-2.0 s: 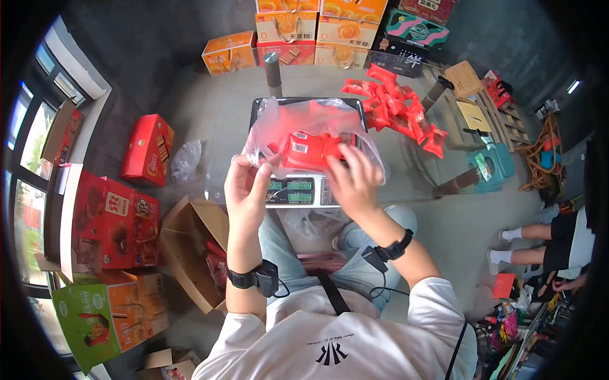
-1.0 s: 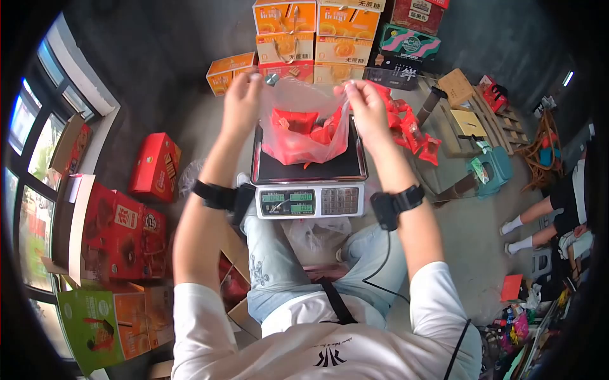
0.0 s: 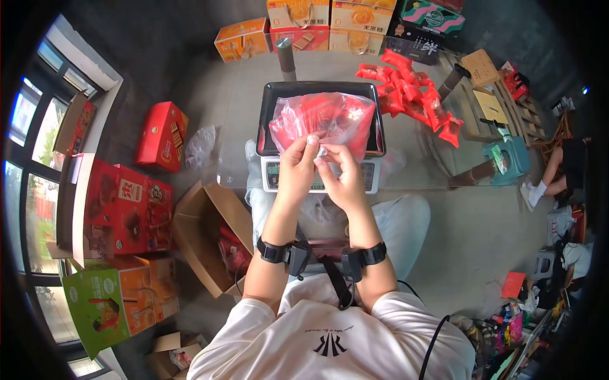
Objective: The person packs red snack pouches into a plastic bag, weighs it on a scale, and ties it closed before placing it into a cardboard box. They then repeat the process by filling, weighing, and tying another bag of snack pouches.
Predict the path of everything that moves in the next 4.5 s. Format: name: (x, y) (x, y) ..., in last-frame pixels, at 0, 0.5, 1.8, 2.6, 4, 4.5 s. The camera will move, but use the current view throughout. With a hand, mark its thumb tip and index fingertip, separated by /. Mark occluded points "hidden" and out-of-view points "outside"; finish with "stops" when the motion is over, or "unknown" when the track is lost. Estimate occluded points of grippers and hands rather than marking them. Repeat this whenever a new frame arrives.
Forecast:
clear plastic bag of red snack pouches: (322, 122) (322, 119) (317, 113) (321, 119) (253, 178) (196, 251)
left hand: (315, 140)/(324, 137) (317, 152)/(321, 141) (270, 106)/(271, 112) (284, 109)/(284, 116) (224, 178)/(222, 165) (184, 255)/(182, 245)
right hand: (321, 160)/(324, 150) (340, 138)/(343, 138) (383, 94)/(371, 114) (370, 116)/(374, 121) (266, 157)/(258, 148) (338, 176)/(333, 176)

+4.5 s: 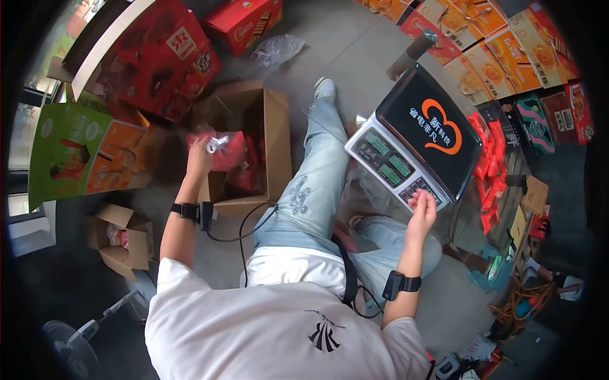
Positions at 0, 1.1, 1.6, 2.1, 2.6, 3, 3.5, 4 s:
clear plastic bag of red snack pouches: (222, 151) (244, 125) stops
red snack pouch: hidden hidden hidden hidden (243, 146) (228, 130) (402, 167) (481, 221)
red snack pouch: hidden hidden hidden hidden (254, 147) (243, 141) (399, 208) (470, 251)
left hand: (207, 148)/(211, 137) (265, 144)/(250, 143) (266, 135)/(267, 143) (264, 149)/(257, 152) (260, 149)/(256, 153) (246, 144)/(239, 142) (401, 209)/(408, 181) (250, 129)/(251, 131)
right hand: (424, 195)/(419, 191) (386, 185)/(383, 186) (384, 184)/(383, 185) (384, 187)/(383, 188) (383, 182)/(383, 183) (371, 194)/(371, 194) (410, 214)/(408, 175) (486, 255)/(486, 221)

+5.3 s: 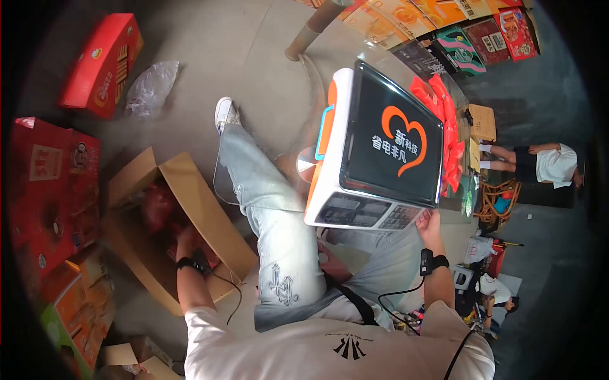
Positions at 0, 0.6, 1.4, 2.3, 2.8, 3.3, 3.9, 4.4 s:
clear plastic bag with handles: hidden hidden hidden hidden (354, 251) (378, 257) (356, 250) (352, 248)
red snack pouch: hidden (307, 250) (443, 206) stops
left hand: (193, 225)/(196, 226) (379, 327)/(367, 305) (232, 258)/(243, 248) (289, 235)/(308, 235) (335, 238)/(334, 233) (376, 254)/(372, 244) (359, 239)/(354, 233) (354, 245)/(352, 241)
right hand: (432, 205)/(426, 203) (411, 288)/(394, 264) (384, 233)/(380, 237) (351, 220)/(345, 214) (377, 256)/(373, 258) (392, 259)/(384, 251) (387, 234)/(379, 232) (387, 224)/(391, 222)

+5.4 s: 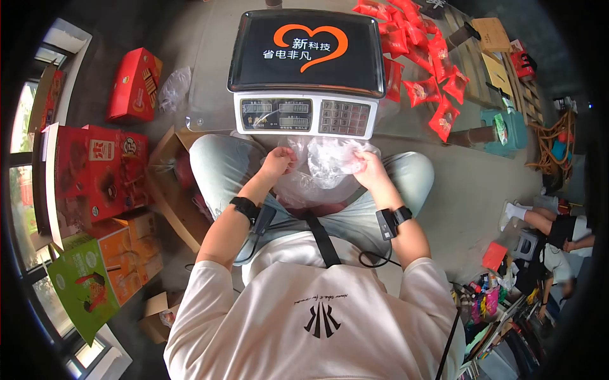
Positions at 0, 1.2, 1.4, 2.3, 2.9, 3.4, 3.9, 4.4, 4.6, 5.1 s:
clear plastic bag with handles: (321, 171) (324, 139) (315, 139) (241, 173) (239, 137) (296, 29) (313, 36) (347, 51) (367, 61) (358, 60)
red snack pouch: (392, 80) (392, 80) (392, 80) (392, 80) (392, 80) (392, 80) (396, 73) (409, 103) (442, 125) (348, 85)
left hand: (290, 158)/(293, 152) (328, 176)/(322, 148) (308, 149)/(314, 142) (231, 155)/(247, 144) (122, 147)/(121, 110) (210, 70)/(217, 75) (272, 92)/(266, 92) (265, 74)/(272, 75) (285, 73)/(293, 70) (271, 79)/(268, 89)
right hand: (358, 152)/(351, 146) (356, 168)/(353, 121) (338, 169)/(327, 143) (281, 205)/(279, 188) (358, 92)/(351, 99) (383, 92)/(383, 94) (391, 79)/(400, 71) (393, 97)/(412, 99) (446, 129)/(454, 130) (356, 83)/(365, 63)

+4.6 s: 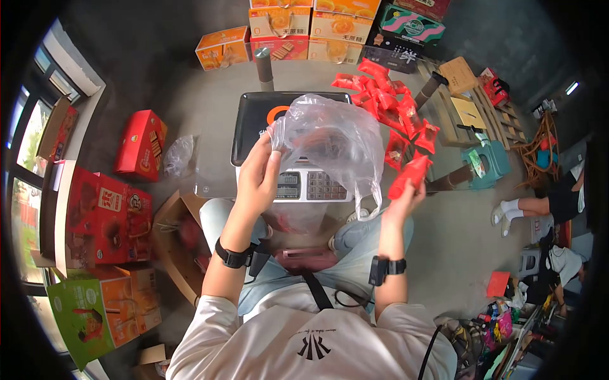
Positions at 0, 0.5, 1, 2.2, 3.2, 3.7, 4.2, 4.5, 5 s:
clear plastic bag with handles: (333, 141) (326, 141) (316, 134) (281, 113) (285, 118) (296, 121) (298, 122) (293, 125) (291, 122)
red snack pouch: (409, 177) (324, 159) (330, 166) (271, 130) stops
red snack pouch: (396, 150) (396, 150) (396, 150) (396, 150) (382, 162) (373, 183) (365, 203) (305, 182) (291, 126)
left hand: (276, 155)/(282, 152) (267, 159)/(265, 166) (255, 143)/(260, 151) (237, 141)/(241, 135) (238, 166)/(249, 167) (239, 171)/(249, 173) (237, 177)/(247, 180) (239, 180)/(245, 176) (249, 187)/(247, 171)
right hand: (411, 180)/(421, 179) (329, 157)/(337, 138) (353, 159)/(321, 150) (292, 150)/(290, 144) (374, 176)/(383, 160) (394, 186)/(371, 171) (377, 196)/(347, 183) (320, 173)/(296, 169) (303, 122)/(303, 122)

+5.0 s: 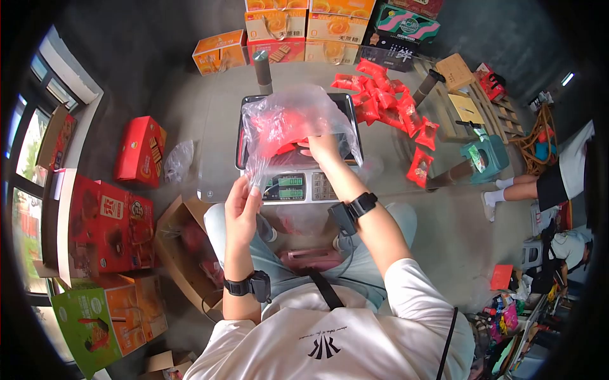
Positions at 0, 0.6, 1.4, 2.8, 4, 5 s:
clear plastic bag with handles: (297, 123) (301, 124) (310, 124) (306, 129) (297, 122) (284, 126)
red snack pouch: (420, 167) (420, 167) (407, 172) (337, 183) (289, 129) (289, 129)
left hand: (257, 190)/(255, 174) (257, 186)/(248, 165) (275, 187)/(270, 169) (270, 195)/(256, 171) (268, 161)/(241, 129) (270, 161)/(250, 135)
right hand: (307, 123)/(307, 124) (389, 165)/(392, 163) (398, 178)/(416, 168) (336, 180)/(337, 166) (330, 149)/(332, 141) (364, 128)/(367, 113)

